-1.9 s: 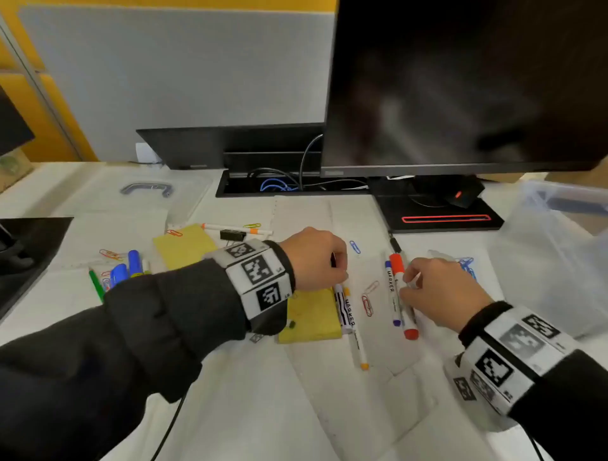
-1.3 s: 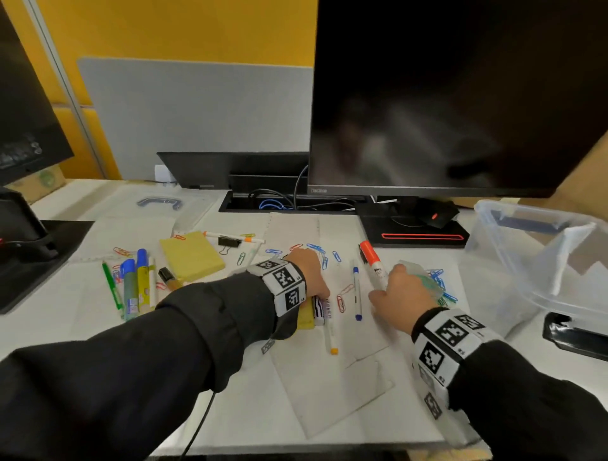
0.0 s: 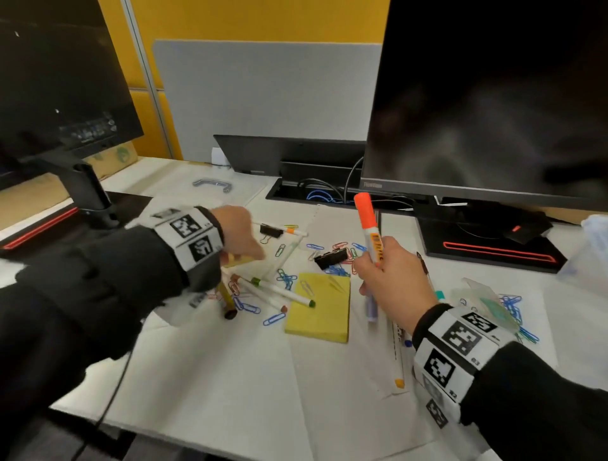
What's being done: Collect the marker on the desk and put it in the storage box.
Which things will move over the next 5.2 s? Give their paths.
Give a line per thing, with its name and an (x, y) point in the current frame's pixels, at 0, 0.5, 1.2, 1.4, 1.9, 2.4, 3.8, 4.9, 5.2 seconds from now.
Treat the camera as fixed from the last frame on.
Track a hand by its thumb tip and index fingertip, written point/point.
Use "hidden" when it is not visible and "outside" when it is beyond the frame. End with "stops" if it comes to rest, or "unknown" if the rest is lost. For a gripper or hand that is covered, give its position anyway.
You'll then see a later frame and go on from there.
red-capped white marker: (371, 236) (344, 233) (316, 248) (322, 244) (343, 217) (337, 227) (456, 216) hidden hidden
black-capped marker: (371, 299) (332, 232) (316, 270) (321, 265) (322, 257) (322, 248) (451, 187) hidden hidden
gold marker: (226, 298) (229, 297) (285, 254) (295, 248) (327, 217) (285, 215) hidden hidden hidden
blue-capped grey marker: hidden hidden hidden (177, 283) (202, 232) (321, 241) (413, 246) hidden hidden
blue-capped yellow marker: (184, 257) (184, 257) (184, 257) (184, 257) (184, 257) (184, 257) (407, 222) hidden hidden
left hand: (267, 254)/(242, 258) (240, 276)/(217, 280) (235, 252)/(225, 251) (190, 273)/(163, 265) (209, 245)/(189, 262) (328, 280)/(323, 270) (419, 253)/(423, 248) unknown
right hand: (358, 249)/(365, 253) (328, 245)/(329, 243) (296, 277)/(315, 282) (299, 275)/(320, 279) (321, 231)/(336, 237) (286, 240)/(305, 251) (385, 223)/(400, 224) unknown

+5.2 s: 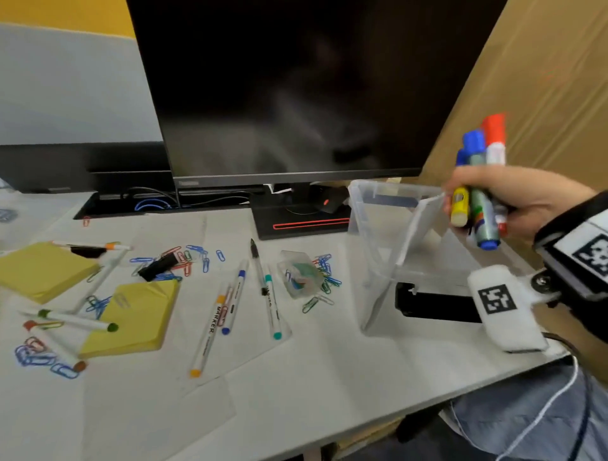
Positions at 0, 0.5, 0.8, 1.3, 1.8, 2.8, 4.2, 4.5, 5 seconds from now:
bunch of thin white markers and pen: (235, 299) (235, 299) (235, 299) (235, 299) (235, 299) (259, 268) (210, 235) (206, 240) (191, 242)
thin white marker with green ends: (74, 320) (74, 320) (74, 320) (74, 320) (74, 320) (74, 320) (74, 320) (68, 344) (108, 290)

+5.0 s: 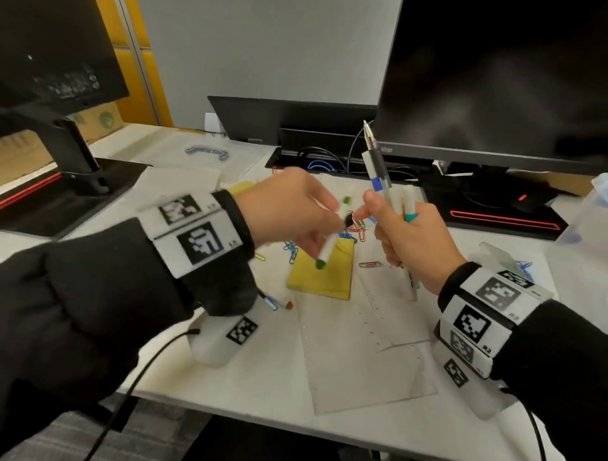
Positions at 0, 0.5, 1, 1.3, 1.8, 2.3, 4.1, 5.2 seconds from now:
bunch of thin white markers and pen: (391, 211) (408, 225) (389, 223) (398, 217) (412, 234) (411, 240) (407, 234) (382, 245)
thin white marker with green ends: (332, 238) (393, 263) hidden hidden hidden hidden hidden hidden
thin white marker with brown ends: (275, 298) (257, 303) (317, 256) (353, 257) (372, 256) (398, 275) hidden hidden
thin white marker with orange ends: (283, 192) (283, 192) (283, 192) (283, 192) (283, 192) (283, 192) hidden (367, 242)
left hand: (342, 225)/(340, 215) (244, 294)/(255, 289) (329, 260)/(339, 251) (340, 260)/(375, 247) (326, 226)/(345, 201) (309, 233)/(289, 247) (303, 215)/(298, 216) (188, 238)/(167, 235)
right hand: (365, 192)/(359, 219) (389, 204)/(382, 217) (355, 204)/(360, 237) (357, 204)/(372, 219) (393, 208)/(387, 220) (386, 201)/(387, 207) (387, 201)/(386, 207) (357, 213)/(354, 239)

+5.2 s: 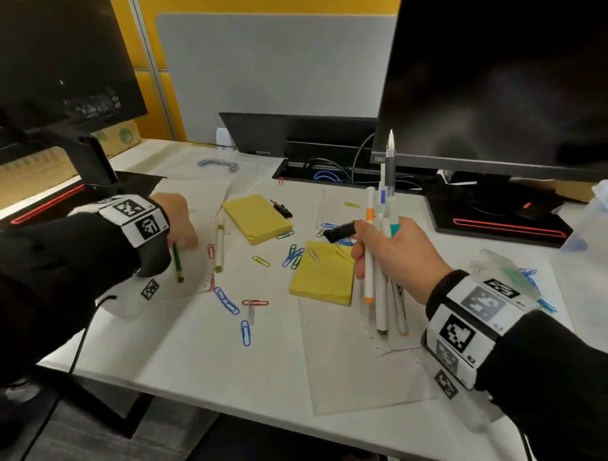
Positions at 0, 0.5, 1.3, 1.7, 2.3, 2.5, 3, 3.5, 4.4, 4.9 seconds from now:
bunch of thin white markers and pen: (384, 252) (386, 252) (389, 245) (403, 227) (451, 217) (463, 192) (451, 199) (448, 211) (472, 208) hidden
green pencil: (177, 260) (176, 263) (206, 235) (352, 227) (416, 231) (433, 188) (423, 175) (414, 180) (463, 188) hidden
thin white marker with olive ends: (219, 244) (219, 244) (221, 221) (360, 227) (399, 242) (407, 207) hidden hidden hidden hidden
left hand: (198, 244)/(178, 242) (189, 239)/(175, 237) (238, 224)/(214, 231) (372, 230)/(361, 215) (431, 298)/(440, 270) (431, 288)/(436, 281) (427, 275)/(454, 247) (427, 283)/(458, 244) (423, 291)/(456, 269) unknown
right hand: (357, 220)/(354, 245) (356, 219)/(358, 227) (350, 217)/(358, 230) (355, 201)/(361, 221) (414, 196)/(422, 208) (425, 164)/(432, 174) (387, 208)/(397, 198) (380, 221)/(384, 195) (397, 214)/(419, 221) unknown

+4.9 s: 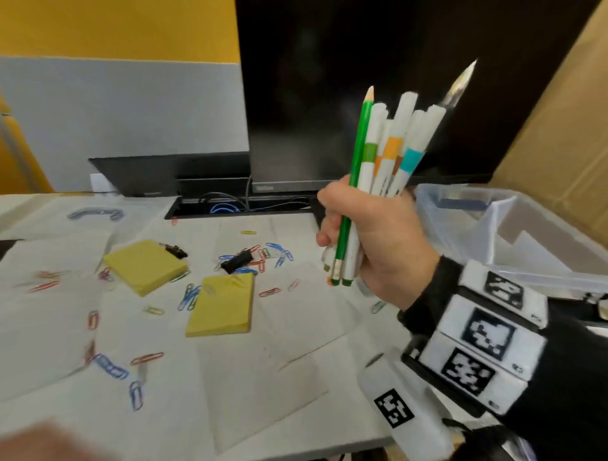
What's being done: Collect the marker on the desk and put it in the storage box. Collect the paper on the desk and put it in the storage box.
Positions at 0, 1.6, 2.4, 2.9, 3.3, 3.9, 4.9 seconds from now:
white perforated paper sheet: (304, 309) (304, 309) (304, 309) (303, 311) (298, 307) (296, 258) (293, 246)
white perforated paper sheet: (258, 380) (258, 380) (258, 380) (263, 374) (237, 365) (205, 379) (199, 247)

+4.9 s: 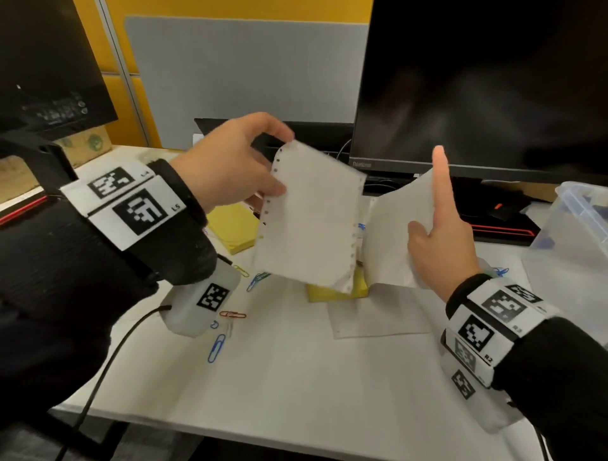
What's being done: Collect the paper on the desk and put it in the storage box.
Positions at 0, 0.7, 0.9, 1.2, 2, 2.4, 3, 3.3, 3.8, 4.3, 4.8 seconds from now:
white perforated paper sheet: (401, 233) (372, 239) (350, 238) (338, 240) (358, 231) (368, 235) (304, 180) (283, 177) (296, 191) (291, 189) (314, 201)
white perforated paper sheet: (310, 217) (375, 233) (354, 228) (339, 233) (359, 226) (362, 235) (308, 177) (286, 173) (299, 188) (294, 185) (310, 196)
white perforated paper sheet: (142, 262) (142, 262) (142, 262) (184, 290) (209, 250) (300, 214) (302, 179) (284, 176) (295, 190) (291, 187) (307, 197)
white perforated paper sheet: (380, 312) (380, 312) (380, 312) (380, 312) (380, 312) (380, 312) (380, 312) (374, 296) (372, 298) (385, 234) (360, 199)
left hand: (287, 186)/(295, 143) (277, 222)/(286, 199) (199, 243)/(180, 230) (219, 270)/(194, 255) (215, 197)/(218, 180) (264, 164)/(294, 151) (283, 195)/(293, 183) (260, 190)/(269, 178) (276, 205)/(285, 192) (273, 203)/(282, 189) (339, 196)/(335, 193)
right hand: (416, 221)/(438, 146) (379, 225)/(393, 172) (370, 219)/(403, 138) (353, 223)/(329, 185) (377, 219)/(367, 179) (345, 202)/(348, 175) (374, 248)/(395, 202) (365, 288)/(407, 267) (371, 288)/(396, 280) (419, 229)/(426, 208) (405, 212)/(400, 186)

